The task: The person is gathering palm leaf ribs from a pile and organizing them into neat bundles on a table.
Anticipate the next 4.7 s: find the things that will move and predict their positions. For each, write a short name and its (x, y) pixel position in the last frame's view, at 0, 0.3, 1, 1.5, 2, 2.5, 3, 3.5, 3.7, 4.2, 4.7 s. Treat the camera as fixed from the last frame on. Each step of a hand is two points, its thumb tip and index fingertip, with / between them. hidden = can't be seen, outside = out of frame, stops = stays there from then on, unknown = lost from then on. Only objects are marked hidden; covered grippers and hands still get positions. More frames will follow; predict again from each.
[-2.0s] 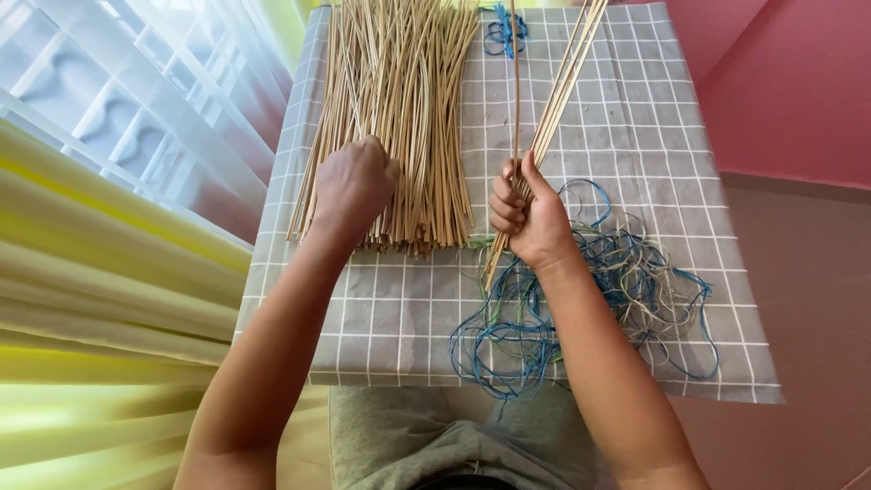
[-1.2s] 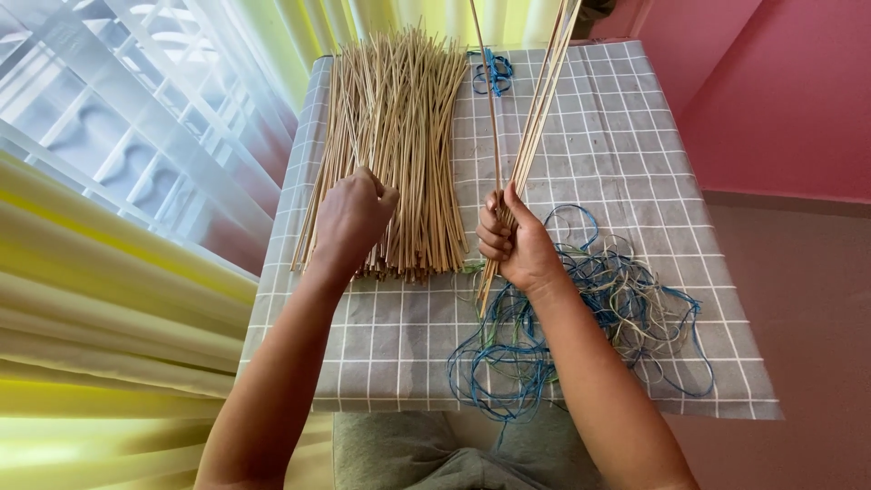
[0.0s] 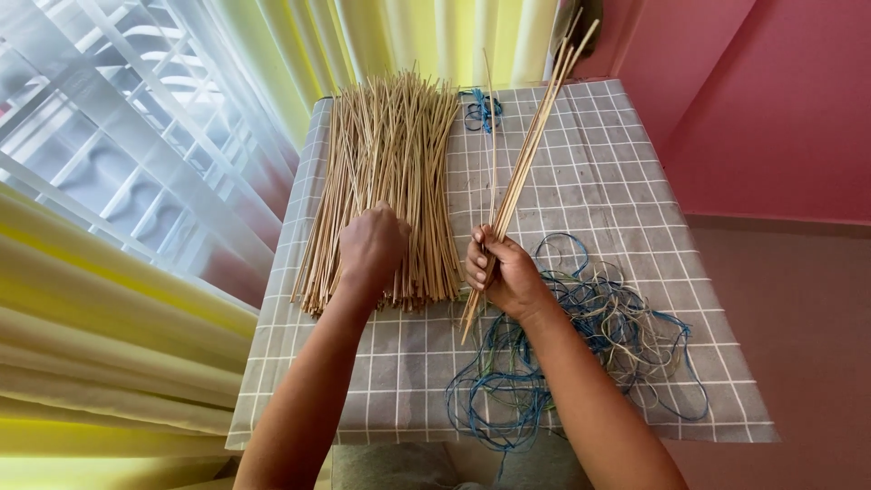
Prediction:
bundle of palm leaf ribs: (517, 184) (518, 179) (518, 180) (520, 180) (514, 174) (512, 178) (508, 175) (508, 176) (513, 176) (492, 179) (499, 175)
single palm leaf rib: hidden (399, 162) (498, 185) hidden hidden hidden hidden hidden hidden hidden hidden
thin dark palm leaf rib: hidden hidden hidden hidden (460, 188) (472, 187) (472, 184) (478, 181) hidden hidden hidden
single palm leaf rib: hidden hidden hidden hidden hidden hidden hidden (338, 142) (364, 153) (434, 185) hidden
left hand: (400, 227)/(390, 237) (399, 218)/(399, 226) (448, 257)/(448, 261) (403, 229)/(393, 241) (451, 250)/(450, 258) (364, 205)/(360, 211) (361, 199)/(352, 206) (346, 160)/(341, 170) (357, 147)/(354, 151) (430, 204)/(424, 215) (408, 225)/(395, 238)
right hand: (485, 227)/(478, 237) (491, 225)/(479, 234) (486, 224)/(473, 239) (490, 225)/(483, 240) (491, 222)/(462, 227) (482, 226)/(477, 245) (484, 226)/(476, 244) (484, 229)/(475, 242) (490, 222)/(475, 234) (468, 237)/(461, 250) (472, 230)/(466, 242)

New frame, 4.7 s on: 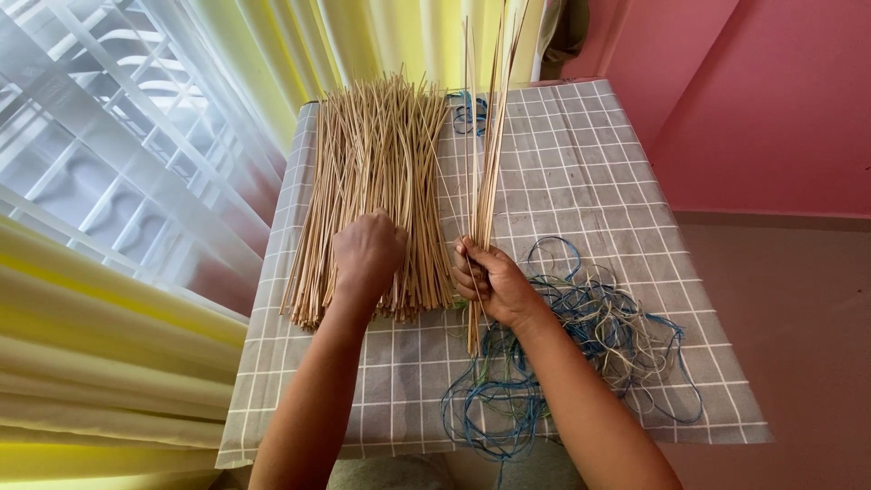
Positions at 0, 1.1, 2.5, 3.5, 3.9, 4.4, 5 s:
bundle of palm leaf ribs: (489, 182) (508, 179) (485, 191) (512, 186) (492, 187) (506, 184) (509, 180)
curved palm leaf rib: hidden hidden hidden (407, 155) (462, 179) hidden hidden
left hand: (398, 234)/(385, 246) (434, 247)/(437, 253) (464, 218)/(452, 221) (406, 191)/(405, 197) (457, 215)/(455, 220) (421, 245)/(403, 251) (425, 226)/(420, 236)
right hand: (464, 238)/(457, 250) (481, 228)/(464, 235) (463, 243)/(458, 260) (479, 234)/(471, 248) (466, 238)/(458, 252) (486, 229)/(478, 245) (484, 229)/(478, 244)

